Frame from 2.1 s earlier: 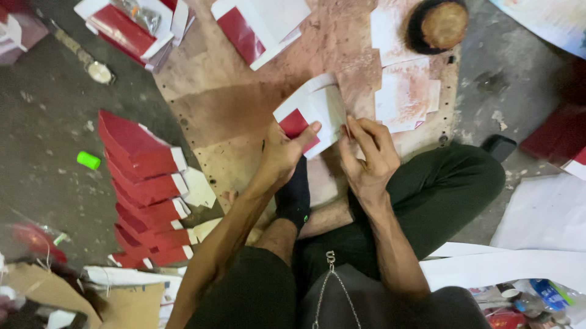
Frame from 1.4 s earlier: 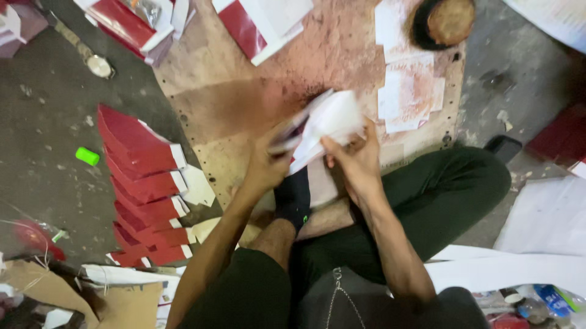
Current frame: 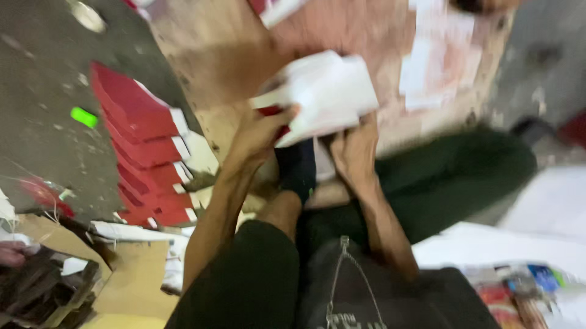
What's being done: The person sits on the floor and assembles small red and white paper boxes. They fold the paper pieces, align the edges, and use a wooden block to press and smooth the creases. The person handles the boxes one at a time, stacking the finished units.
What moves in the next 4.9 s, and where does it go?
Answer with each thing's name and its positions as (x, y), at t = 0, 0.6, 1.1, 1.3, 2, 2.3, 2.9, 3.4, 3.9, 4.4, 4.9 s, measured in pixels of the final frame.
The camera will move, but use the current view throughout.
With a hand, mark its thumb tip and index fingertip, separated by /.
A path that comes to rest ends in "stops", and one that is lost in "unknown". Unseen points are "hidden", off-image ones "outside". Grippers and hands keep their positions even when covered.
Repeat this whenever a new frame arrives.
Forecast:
stack of red and white paper box blanks: (319, 96) (307, 108) (308, 88) (312, 86) (306, 83) (318, 96) (309, 88) (299, 68) (312, 74) (312, 82) (313, 91)
left hand: (306, 116)/(305, 101) (298, 119)/(286, 102) (294, 109)/(287, 84) (298, 112)/(288, 95) (288, 105)/(290, 84) (300, 114)/(296, 99) (296, 102)/(289, 80) (290, 94)/(285, 69) (296, 98)/(289, 99) (297, 97)/(291, 75) (299, 101)/(286, 80)
right hand: (343, 137)/(347, 121) (346, 125)/(347, 118) (342, 124)/(341, 113) (343, 122)/(342, 113) (344, 126)/(343, 114) (347, 124)/(348, 107) (344, 115)/(344, 106) (339, 115)/(338, 106) (339, 112)/(344, 94) (344, 100)/(345, 82) (338, 100)/(336, 87)

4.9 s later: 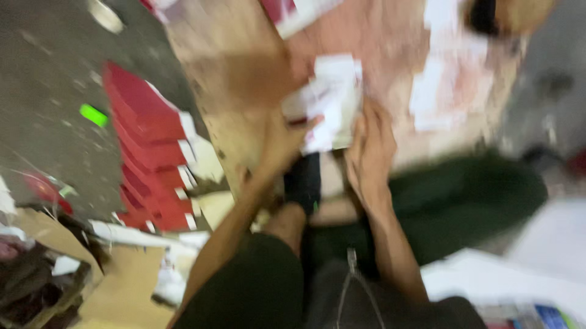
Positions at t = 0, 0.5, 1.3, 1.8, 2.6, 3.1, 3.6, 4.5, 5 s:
stack of red and white paper box blanks: (328, 110) (335, 110) (317, 88) (308, 79) (327, 106) (331, 114) (335, 115) (316, 97) (314, 86)
left hand: (313, 118)/(302, 97) (313, 107)/(303, 90) (298, 104)/(297, 95) (303, 98)/(305, 87) (311, 124)/(289, 105) (318, 114)/(289, 87) (318, 105)/(286, 79) (304, 106)/(292, 91) (299, 102)/(290, 89)
right hand: (354, 120)/(352, 108) (352, 122)/(353, 106) (349, 130)/(350, 115) (351, 136)/(353, 123) (351, 135)/(351, 117) (352, 130)/(351, 115) (348, 125)/(351, 112) (344, 138)/(342, 133) (341, 132)/(341, 114)

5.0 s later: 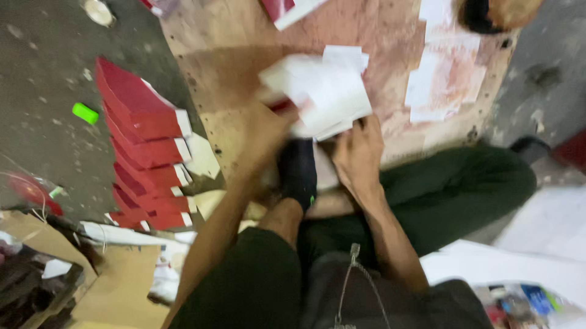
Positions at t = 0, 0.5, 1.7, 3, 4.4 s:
stack of red and white paper box blanks: (322, 96) (328, 94) (317, 82) (317, 89) (322, 98)
left hand: (308, 111)/(298, 97) (312, 118)/(291, 101) (303, 98)/(296, 81) (302, 103)/(295, 92) (297, 106)/(279, 107)

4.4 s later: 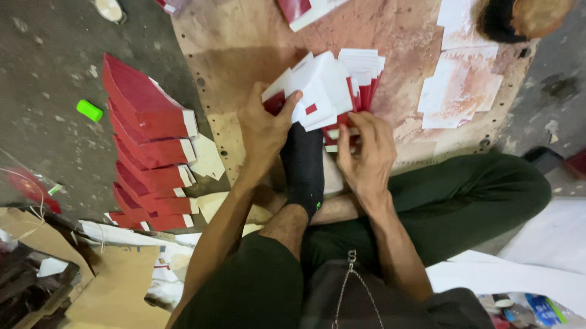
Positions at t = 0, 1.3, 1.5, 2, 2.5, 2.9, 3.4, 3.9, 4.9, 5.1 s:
stack of red and white paper box blanks: (325, 91) (342, 94) (337, 101) (342, 85) (335, 96) (336, 93) (335, 99) (339, 92) (339, 86) (328, 91)
left hand: (297, 100)/(279, 101) (315, 96)/(299, 93) (328, 115)/(319, 97) (330, 99)/(317, 65) (324, 96)/(328, 74) (319, 99)/(318, 75) (324, 102)/(328, 74) (324, 101)/(329, 78) (334, 113)/(332, 70) (335, 118)/(337, 71)
right hand: (345, 129)/(355, 117) (343, 127)/(348, 114) (355, 120)/(354, 110) (337, 122)/(348, 102) (355, 125)/(343, 92) (341, 116)/(344, 100) (334, 133)/(347, 105) (324, 147)/(341, 118) (346, 90)/(362, 36) (349, 48)/outside

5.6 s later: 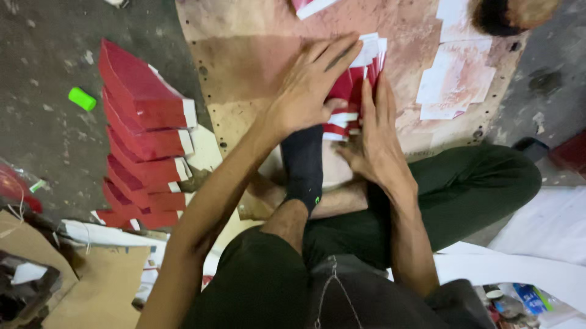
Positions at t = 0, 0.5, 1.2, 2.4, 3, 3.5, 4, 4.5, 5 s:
stack of red and white paper box blanks: (353, 90) (353, 86) (461, 105) stops
stack of red and white paper box blanks: (311, 6) (311, 6) (323, 45) (319, 122) (326, 89) (336, 106) (333, 116) (336, 132) (341, 122)
left hand: (346, 109)/(362, 46) (341, 118)/(353, 56) (319, 71)/(315, 63) (293, 127)/(300, 100) (309, 116)/(311, 102) (311, 125)/(308, 115) (304, 130)/(291, 111) (317, 119)/(306, 89) (322, 108)/(314, 87)
right hand: (339, 145)/(372, 81) (336, 129)/(368, 75) (348, 67)/(370, 45) (344, 138)/(368, 116) (360, 149)/(360, 132) (362, 145)/(364, 131) (367, 139)/(369, 118) (359, 133)/(363, 116) (360, 129)/(367, 108)

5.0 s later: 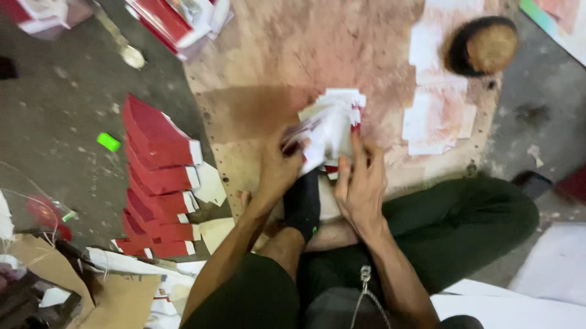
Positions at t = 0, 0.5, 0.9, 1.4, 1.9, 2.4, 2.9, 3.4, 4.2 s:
stack of red and white paper box blanks: (320, 137) (318, 130) (313, 136) (318, 134) (314, 129) (305, 117) (300, 108) (303, 99) (305, 103)
left hand: (305, 126)/(298, 109) (296, 124)/(292, 111) (303, 132)/(291, 110) (306, 117)/(291, 98) (300, 125)/(287, 107) (295, 131)/(289, 117) (297, 104)/(285, 84) (289, 112)/(287, 105) (303, 120)/(299, 113)

